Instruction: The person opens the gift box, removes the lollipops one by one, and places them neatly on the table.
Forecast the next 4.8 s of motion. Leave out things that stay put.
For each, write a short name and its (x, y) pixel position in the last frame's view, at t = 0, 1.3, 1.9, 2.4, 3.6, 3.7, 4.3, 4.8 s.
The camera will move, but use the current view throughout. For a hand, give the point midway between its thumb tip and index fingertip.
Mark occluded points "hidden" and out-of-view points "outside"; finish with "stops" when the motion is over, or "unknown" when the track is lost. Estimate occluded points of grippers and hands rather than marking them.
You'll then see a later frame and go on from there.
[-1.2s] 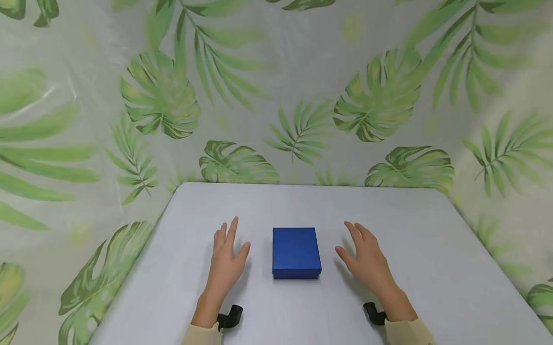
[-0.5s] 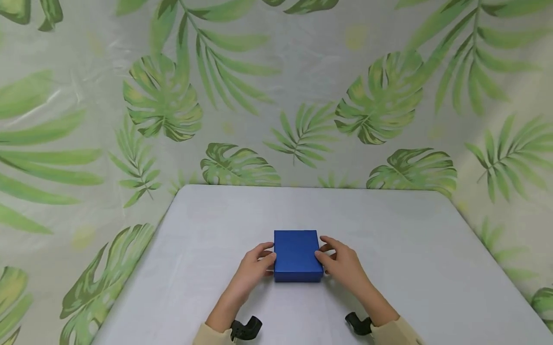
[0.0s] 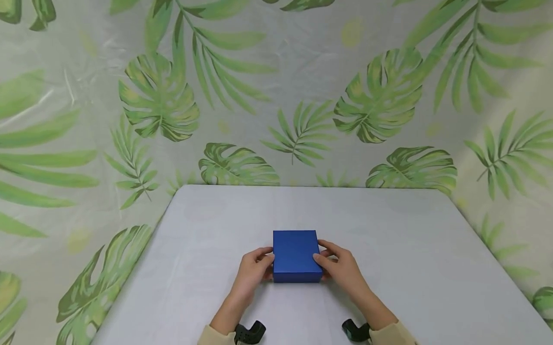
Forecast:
blue gift box lid: (296, 252) (297, 250) (297, 249) (297, 247) (265, 229) (261, 227) (238, 220) (227, 230)
left hand: (278, 250) (278, 248) (277, 247) (277, 245) (243, 227) (239, 226) (215, 221) (206, 228)
right hand: (318, 246) (318, 245) (319, 243) (319, 241) (295, 225) (291, 223) (269, 218) (256, 225)

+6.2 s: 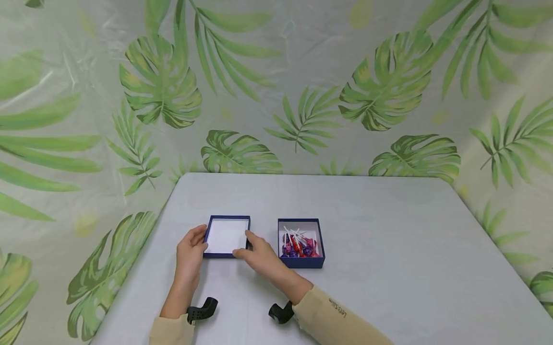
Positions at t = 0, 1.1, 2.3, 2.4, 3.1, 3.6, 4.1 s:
left hand: (211, 233) (210, 225) (277, 226) (279, 227) (286, 237) stops
right hand: (245, 239) (243, 232) (298, 219) (298, 220) (297, 234) (299, 239) (303, 241)

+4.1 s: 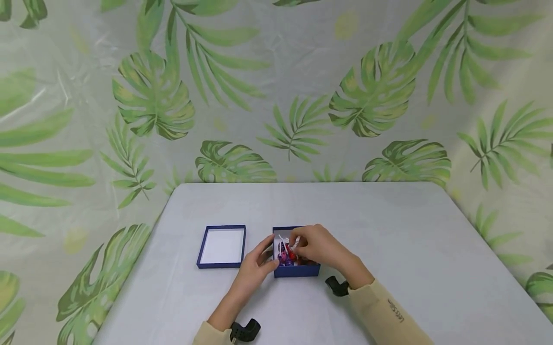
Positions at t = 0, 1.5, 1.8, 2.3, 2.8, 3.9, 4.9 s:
red lollipop: (292, 256) (315, 231) (320, 226) (323, 227) (321, 233) stops
right hand: (296, 248) (324, 217) (330, 213) (335, 215) (336, 225) (338, 231) (342, 224)

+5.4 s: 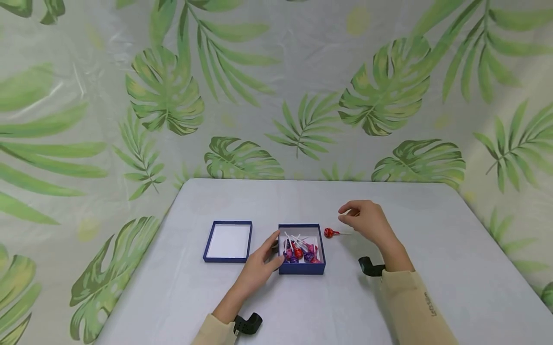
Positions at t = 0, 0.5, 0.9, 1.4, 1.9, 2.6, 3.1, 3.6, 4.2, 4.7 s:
purple lollipop: hidden hidden hidden hidden hidden hidden hidden hidden (293, 246) (304, 235)
right hand: (342, 215) (319, 220) (304, 230) (293, 239) (290, 242) (293, 248) (294, 252) (298, 247) (304, 236) (316, 226)

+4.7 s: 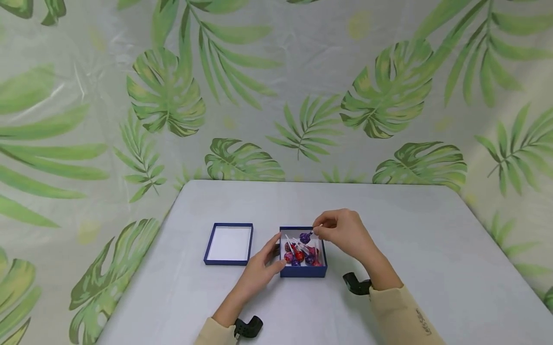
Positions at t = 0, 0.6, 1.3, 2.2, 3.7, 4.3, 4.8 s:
purple lollipop: (305, 238) (331, 228) (335, 242) (332, 248) stops
right hand: (317, 228) (344, 221) (351, 234) (349, 245) (350, 245) (350, 245) (351, 240)

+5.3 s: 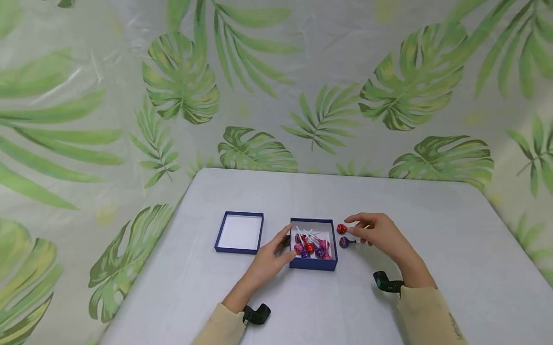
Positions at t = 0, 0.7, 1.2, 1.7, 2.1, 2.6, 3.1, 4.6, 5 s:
right hand: (349, 225) (331, 229) (326, 230) (326, 235) (331, 241) (330, 248) (336, 246) (341, 246) (345, 239)

